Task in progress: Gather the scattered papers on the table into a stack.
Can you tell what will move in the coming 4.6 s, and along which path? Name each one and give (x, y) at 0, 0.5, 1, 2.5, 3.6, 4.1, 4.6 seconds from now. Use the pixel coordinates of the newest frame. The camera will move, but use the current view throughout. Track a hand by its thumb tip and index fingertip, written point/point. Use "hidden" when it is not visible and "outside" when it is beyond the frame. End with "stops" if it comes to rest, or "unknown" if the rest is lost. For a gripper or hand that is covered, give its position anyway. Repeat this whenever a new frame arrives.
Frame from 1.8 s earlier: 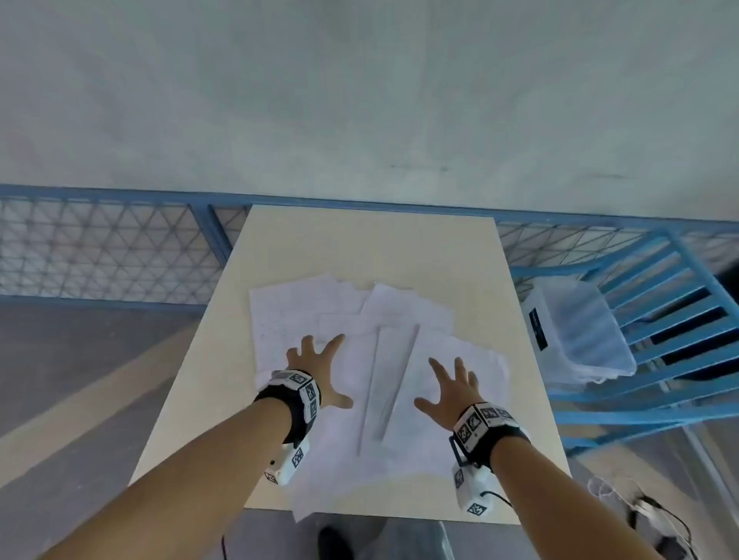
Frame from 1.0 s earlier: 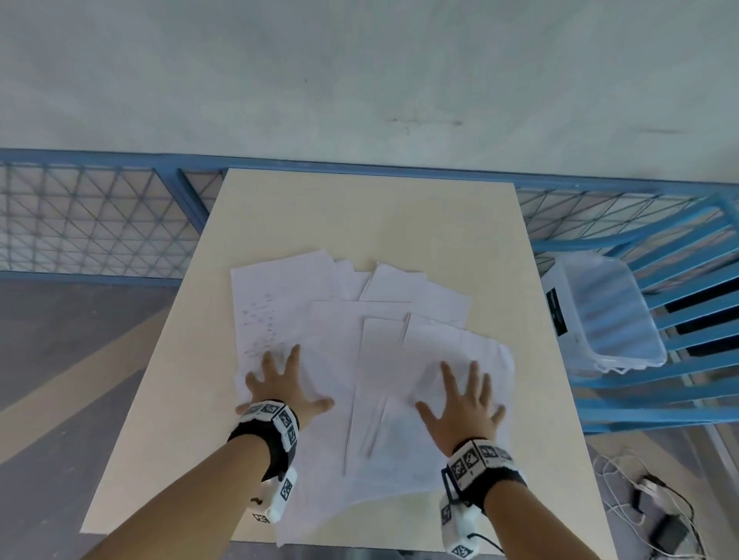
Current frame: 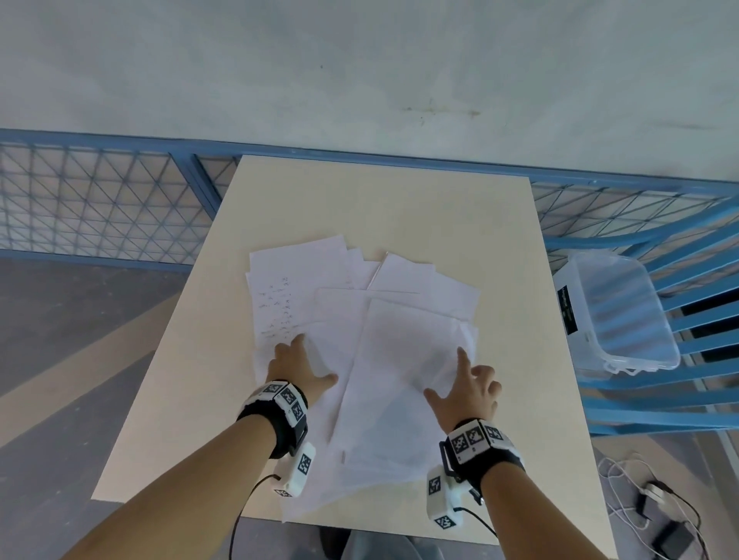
stack of white papers: (367, 367) (367, 369) (362, 367) (346, 359) (353, 349) (350, 346) (358, 344)
left hand: (337, 375)/(298, 336) (337, 368)/(298, 338) (342, 382)/(330, 364) (289, 354)/(286, 369) (300, 334)/(270, 318) (283, 313)/(240, 302) (312, 316)/(278, 299)
right hand: (429, 392)/(463, 351) (428, 382)/(464, 350) (423, 380)/(446, 367) (401, 344)/(424, 324) (404, 330)/(427, 305) (429, 323)/(456, 305) (413, 325)/(435, 299)

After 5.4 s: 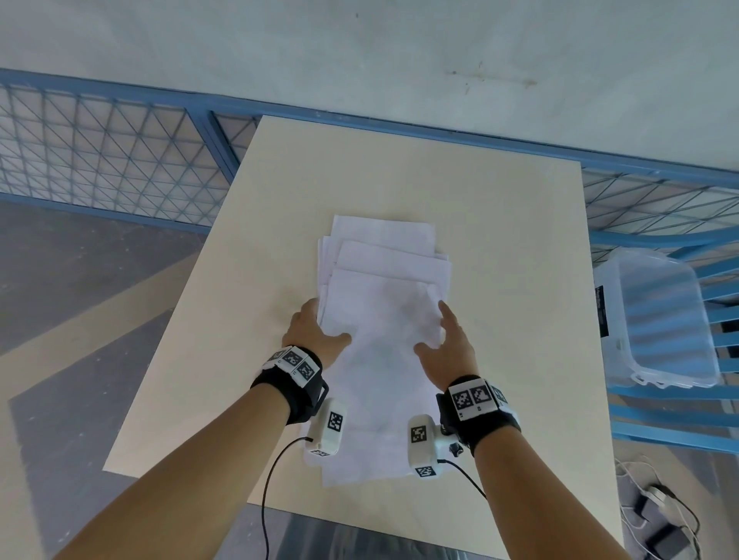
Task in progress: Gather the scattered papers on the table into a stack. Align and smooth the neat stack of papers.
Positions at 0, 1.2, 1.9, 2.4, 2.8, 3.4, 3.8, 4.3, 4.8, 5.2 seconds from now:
stack of white papers: (379, 344) (382, 333) (381, 334) (380, 336) (382, 331) (382, 324) (383, 323) (382, 321) (380, 330) (380, 329)
left hand: (347, 334)/(313, 301) (340, 317)/(304, 286) (334, 363)/(309, 348) (339, 366)/(318, 364) (343, 319)/(312, 314) (354, 290)/(316, 280) (343, 267)/(313, 255) (339, 262)/(315, 264) (323, 312)/(327, 323) (319, 315)/(302, 315)
right hand: (422, 345)/(443, 303) (439, 320)/(464, 290) (437, 377)/(460, 342) (434, 392)/(437, 392) (442, 346)/(448, 353) (430, 307)/(446, 298) (435, 271)/(456, 260) (459, 274)/(453, 281) (457, 339)/(456, 328) (457, 340)/(459, 329)

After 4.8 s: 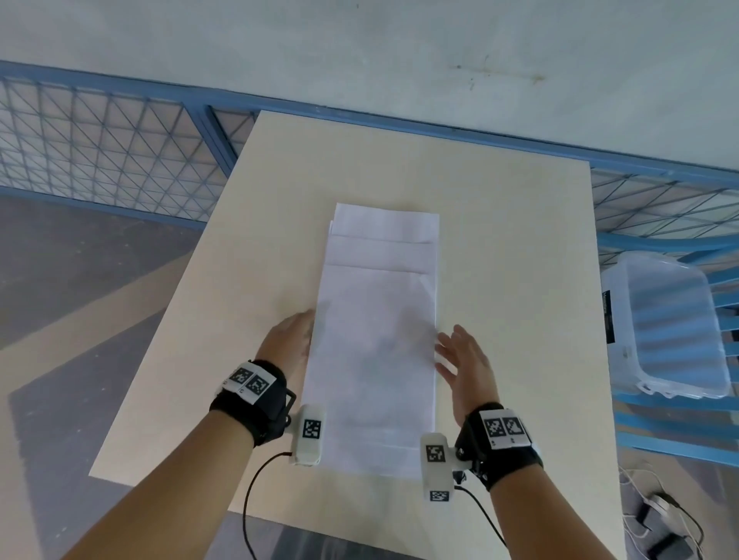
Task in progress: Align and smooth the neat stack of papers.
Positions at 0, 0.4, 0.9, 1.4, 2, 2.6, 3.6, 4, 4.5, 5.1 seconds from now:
stack of white papers: (375, 333) (375, 331) (377, 330) (377, 330) (374, 330) (375, 331) (378, 320) (377, 319) (380, 306) (379, 306)
left hand: (315, 313)/(320, 324) (312, 316)/(295, 315) (344, 317)/(320, 309) (329, 324)/(316, 303) (328, 324)/(311, 304) (341, 310)/(322, 308) (355, 320)/(329, 264) (346, 441)/(361, 346) (351, 404)/(347, 323) (347, 313)/(302, 281)
right hand: (454, 343)/(454, 331) (455, 344)/(457, 333) (420, 319)/(436, 315) (423, 326)/(438, 317) (422, 322)/(431, 318) (428, 315)/(432, 324) (405, 349)/(417, 297) (393, 450)/(391, 370) (402, 388)/(405, 322) (419, 337)/(444, 290)

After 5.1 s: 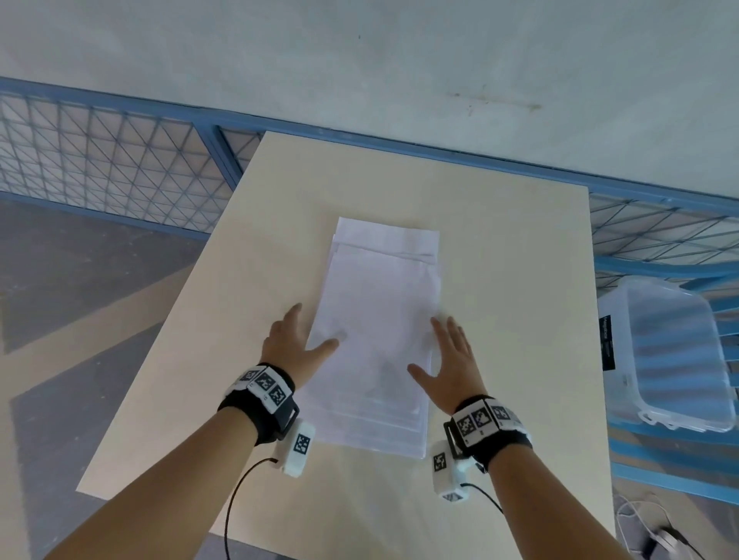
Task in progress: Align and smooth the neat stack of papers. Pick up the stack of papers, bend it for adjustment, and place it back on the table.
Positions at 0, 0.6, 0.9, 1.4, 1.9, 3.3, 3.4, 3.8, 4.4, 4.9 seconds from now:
stack of white papers: (373, 331) (378, 330) (377, 329) (377, 330) (376, 329) (375, 324) (375, 328) (374, 335) (379, 337) (383, 312)
left hand: (339, 338)/(297, 304) (340, 320)/(307, 297) (332, 316)/(315, 310) (340, 317)/(329, 323) (337, 316)/(322, 306) (328, 317)/(307, 295) (329, 320)/(311, 304) (331, 325)/(325, 314) (337, 329)/(330, 311) (332, 315)/(324, 295)
right hand: (412, 364)/(438, 316) (425, 332)/(440, 311) (428, 328)/(443, 316) (425, 327)/(428, 331) (424, 323)/(427, 335) (417, 317)/(432, 311) (417, 318)/(433, 312) (403, 315)/(415, 318) (412, 320)/(422, 322) (405, 327)/(402, 323)

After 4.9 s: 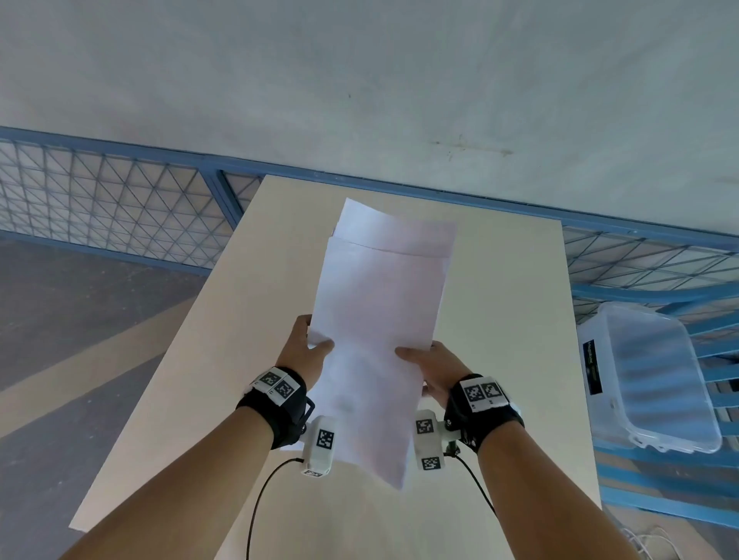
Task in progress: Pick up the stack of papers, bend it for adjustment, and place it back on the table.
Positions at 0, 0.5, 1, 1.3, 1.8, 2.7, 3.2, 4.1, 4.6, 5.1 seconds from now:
stack of white papers: (374, 338) (374, 313) (375, 277) (373, 290) (373, 306) (373, 308) (369, 280) (373, 301) (378, 276) (377, 284)
left hand: (327, 343)/(319, 323) (324, 317)/(313, 299) (321, 307)/(324, 302) (316, 320)/(314, 322) (320, 318)/(313, 316) (334, 298)/(307, 270) (318, 261)/(313, 242) (338, 291)/(312, 268) (335, 260)/(321, 241) (331, 270)/(320, 250)
right hand: (394, 352)/(392, 349) (403, 351)/(400, 356) (414, 329)/(415, 342) (408, 339)/(412, 351) (409, 340)/(412, 350) (411, 328)/(419, 307) (419, 297)/(418, 299) (417, 308)/(424, 286) (432, 279)/(434, 275) (432, 288)/(431, 291)

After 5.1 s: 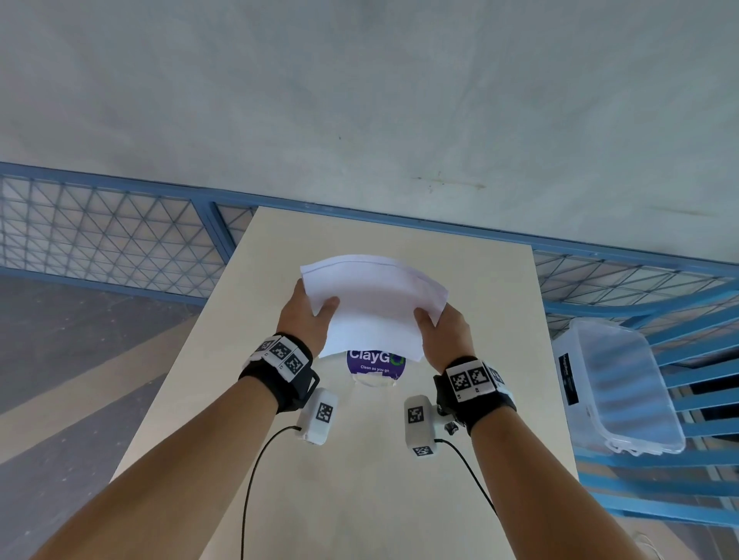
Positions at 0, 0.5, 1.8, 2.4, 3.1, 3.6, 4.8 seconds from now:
left hand: (331, 296)/(320, 278) (330, 301)/(322, 285) (349, 255)/(313, 262) (349, 309)/(331, 293) (348, 320)/(340, 313) (344, 325)/(331, 317) (331, 312)/(326, 304)
right hand: (423, 310)/(421, 313) (423, 311)/(419, 311) (431, 279)/(420, 288) (436, 273)/(426, 278) (421, 331)/(419, 332) (424, 337)/(423, 334) (424, 339)/(410, 329)

